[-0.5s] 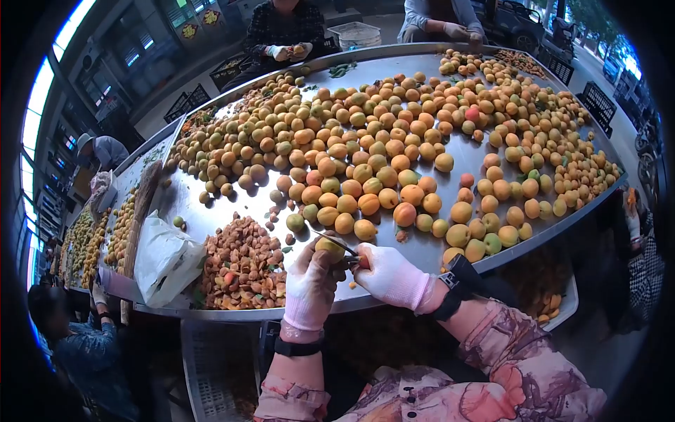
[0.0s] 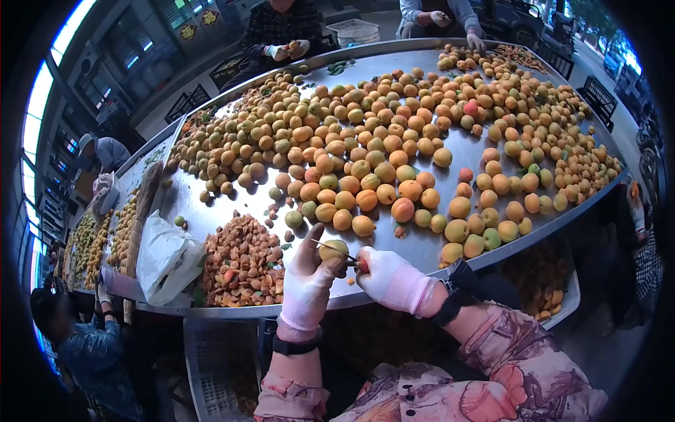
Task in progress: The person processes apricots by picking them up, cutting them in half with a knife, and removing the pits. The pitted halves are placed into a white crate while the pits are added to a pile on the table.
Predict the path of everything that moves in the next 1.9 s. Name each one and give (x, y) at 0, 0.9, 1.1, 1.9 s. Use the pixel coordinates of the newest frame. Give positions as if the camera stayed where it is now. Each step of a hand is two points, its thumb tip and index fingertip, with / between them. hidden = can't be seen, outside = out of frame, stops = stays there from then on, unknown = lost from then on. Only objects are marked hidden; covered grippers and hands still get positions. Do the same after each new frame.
yellow-green apricot: (333, 252) (332, 247) (335, 248) (311, 247)
left hand: (338, 257)/(322, 228) (332, 254)/(334, 235) (339, 252)/(331, 231) (293, 250)/(305, 239)

